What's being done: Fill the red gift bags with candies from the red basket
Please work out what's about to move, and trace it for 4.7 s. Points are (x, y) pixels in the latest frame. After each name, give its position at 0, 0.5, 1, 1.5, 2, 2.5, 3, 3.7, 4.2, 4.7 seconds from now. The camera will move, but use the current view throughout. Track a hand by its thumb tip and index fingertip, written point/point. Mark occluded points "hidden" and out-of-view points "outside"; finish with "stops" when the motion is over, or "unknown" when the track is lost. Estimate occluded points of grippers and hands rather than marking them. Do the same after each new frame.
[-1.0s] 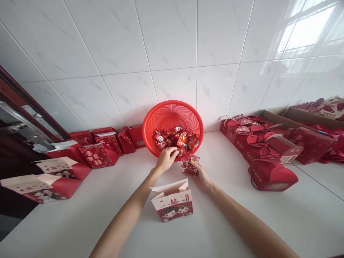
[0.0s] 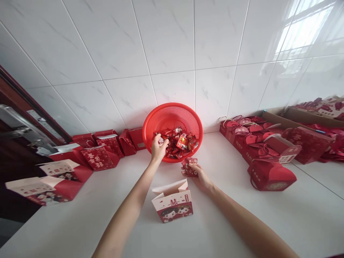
bunch of red wrapped candies: (189, 167) (189, 167) (188, 167) (189, 167) (188, 168) (230, 168) (223, 174) (186, 152) (187, 150) (185, 152)
small red wrapped candy: hidden hidden hidden (192, 129) (238, 182) hidden hidden hidden hidden hidden
left hand: (168, 139)/(165, 134) (181, 133)/(184, 132) unknown
right hand: (188, 163)/(185, 163) (188, 163)/(185, 164) (188, 163)/(184, 165) (187, 163)/(184, 164) (187, 164)/(184, 165) (225, 169)/(229, 170) (219, 170)/(220, 171) (186, 146)/(185, 146) (186, 144)/(185, 142) (181, 148)/(180, 148)

